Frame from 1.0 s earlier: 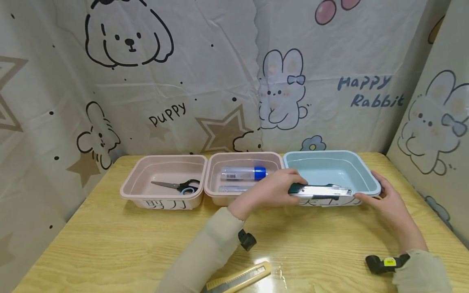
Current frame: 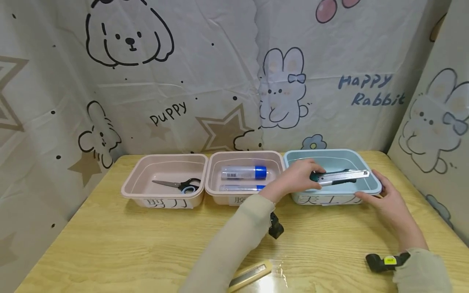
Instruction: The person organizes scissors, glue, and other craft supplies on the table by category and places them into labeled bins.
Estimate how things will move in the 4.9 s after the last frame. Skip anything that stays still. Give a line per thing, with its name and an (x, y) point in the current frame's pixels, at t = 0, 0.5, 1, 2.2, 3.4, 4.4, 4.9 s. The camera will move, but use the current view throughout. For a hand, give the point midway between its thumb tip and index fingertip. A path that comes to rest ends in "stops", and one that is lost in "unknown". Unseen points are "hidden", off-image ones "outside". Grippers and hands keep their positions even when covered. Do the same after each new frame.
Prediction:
green and silver utility knife: (339, 177) (336, 181) (329, 180) (319, 180) stops
left hand: (321, 179) (320, 183) (315, 179) (316, 177) (264, 208) (233, 275) (237, 282)

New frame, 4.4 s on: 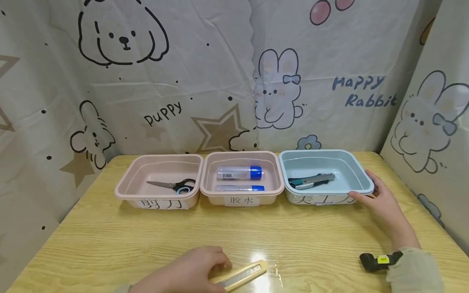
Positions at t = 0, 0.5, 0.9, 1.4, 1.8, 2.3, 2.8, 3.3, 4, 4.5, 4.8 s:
yellow utility knife: (234, 278) (235, 280) (237, 278) (248, 269) (261, 250) (278, 225) (298, 211) (320, 196) (334, 176) (328, 179) (320, 183)
left hand: (229, 275) (232, 282) (230, 279) (234, 263) (247, 246) (264, 224) (282, 210) (303, 197) (318, 179) (315, 179) (307, 185)

